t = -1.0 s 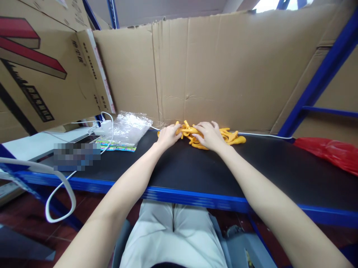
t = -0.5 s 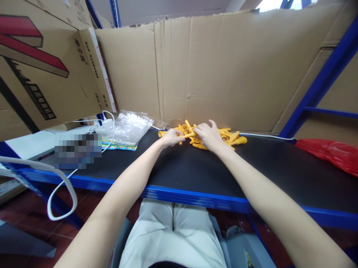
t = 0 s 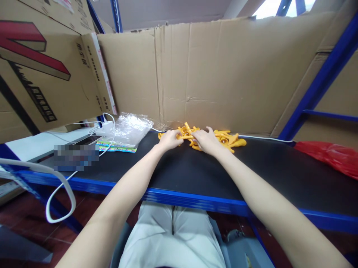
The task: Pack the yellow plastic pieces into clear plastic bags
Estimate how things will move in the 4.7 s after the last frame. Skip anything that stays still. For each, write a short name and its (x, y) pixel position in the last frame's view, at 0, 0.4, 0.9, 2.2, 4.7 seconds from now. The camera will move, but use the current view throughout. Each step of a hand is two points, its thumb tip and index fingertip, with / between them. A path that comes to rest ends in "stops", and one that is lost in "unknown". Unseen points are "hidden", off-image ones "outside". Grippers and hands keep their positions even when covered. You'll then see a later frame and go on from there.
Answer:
yellow plastic bell-shaped cap: (194, 137) (191, 133) (188, 135) (203, 129) (238, 141)
yellow plastic pronged stem: (183, 138) (181, 132) (177, 133) (156, 134) (153, 132)
left hand: (182, 140)/(182, 138) (179, 134)/(181, 130) (174, 134)/(177, 131) (154, 138)/(159, 134) (165, 137)/(169, 135)
right hand: (195, 139)/(192, 136) (196, 133)/(191, 130) (188, 139)/(186, 134) (200, 133)/(201, 133) (233, 137)/(234, 135)

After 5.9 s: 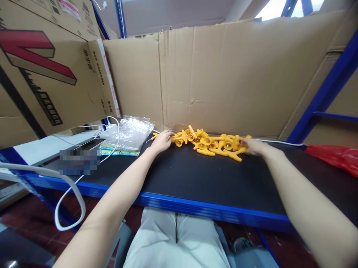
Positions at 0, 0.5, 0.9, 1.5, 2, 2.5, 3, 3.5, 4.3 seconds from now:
yellow plastic bell-shaped cap: (248, 145) (255, 146) stops
yellow plastic bell-shaped cap: hidden (245, 140) (219, 133) (201, 143) (198, 144) (210, 138) (211, 139) (211, 140) (233, 125)
yellow plastic pronged stem: hidden (238, 146) (205, 133) (190, 140) (186, 143) (162, 120) (158, 129) (158, 130) (158, 133)
left hand: (170, 138)/(176, 135) (175, 135)/(181, 133) (192, 140)/(191, 127) (184, 143)/(185, 137) (183, 145)/(184, 141) (163, 128)/(166, 124) (158, 137)/(162, 131) unknown

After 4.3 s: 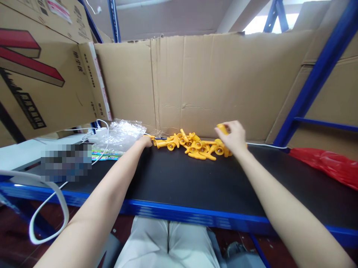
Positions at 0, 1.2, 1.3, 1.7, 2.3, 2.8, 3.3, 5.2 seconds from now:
yellow plastic bell-shaped cap: (222, 129) (247, 149) (247, 148) (246, 151) (244, 148) (235, 145) (243, 147) (228, 144)
left hand: (151, 146)/(154, 143) (153, 142)/(156, 140) (153, 142)/(156, 140) (153, 142)/(157, 140) (154, 142)/(157, 141) (154, 141)/(157, 140) (155, 142)/(158, 141) (162, 137)/(167, 132)
right hand: (219, 129)/(222, 128) (247, 152)/(246, 149) (249, 151)/(247, 148) (243, 146)/(251, 147) (232, 146)/(249, 147) (234, 142)/(246, 140) (245, 143)/(248, 142) (227, 138)/(230, 139)

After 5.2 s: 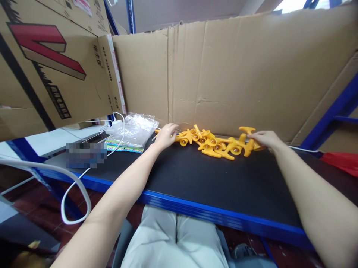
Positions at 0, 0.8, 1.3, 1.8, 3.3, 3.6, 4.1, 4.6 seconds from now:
yellow plastic bell-shaped cap: (250, 134) (204, 135) (205, 135) (204, 138) (200, 139) (200, 138) (211, 131) (209, 136)
yellow plastic pronged stem: (244, 130) (196, 135) (195, 137) (192, 136) (189, 139) (189, 137) (168, 130) (161, 123)
left hand: (175, 132)/(180, 127) (198, 142)/(198, 133) (193, 141)/(193, 135) (189, 140)/(189, 133) (185, 142)/(184, 141) (185, 141)/(184, 140) (169, 132)/(171, 132) (165, 133)/(166, 125)
right hand: (246, 136)/(249, 138) (205, 139)/(204, 138) (211, 136)/(207, 136) (204, 140)/(204, 139) (200, 143)/(199, 138) (205, 138)/(200, 135) (216, 134)/(214, 131) (211, 139)/(210, 136)

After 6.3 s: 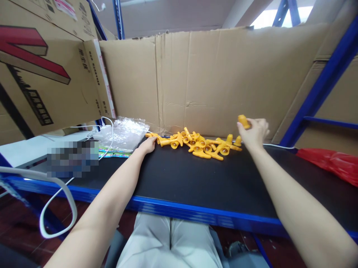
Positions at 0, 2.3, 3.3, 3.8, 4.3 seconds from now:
yellow plastic bell-shaped cap: (243, 121) hidden (244, 141) stops
yellow plastic pronged stem: hidden hidden (182, 135) (181, 140) (183, 143)

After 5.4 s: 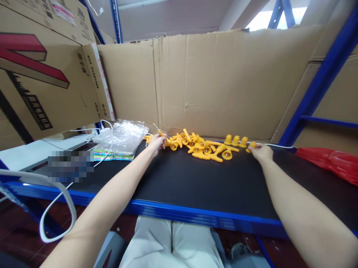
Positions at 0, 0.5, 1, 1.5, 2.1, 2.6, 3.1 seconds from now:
yellow plastic pronged stem: (161, 135) (155, 134) (153, 134) (154, 129) (155, 135) (154, 137) (150, 137)
left hand: (167, 139)/(167, 135) (161, 133)/(160, 132) (159, 131)/(157, 131) (152, 125)/(155, 126) (157, 142)/(159, 138) (158, 143)/(158, 138) (168, 136)/(171, 129)
right hand: (249, 148)/(253, 148) (250, 147)/(250, 148) (244, 148)/(245, 147) (243, 148)/(245, 148) (244, 149)/(246, 147) (230, 148)/(234, 151) unknown

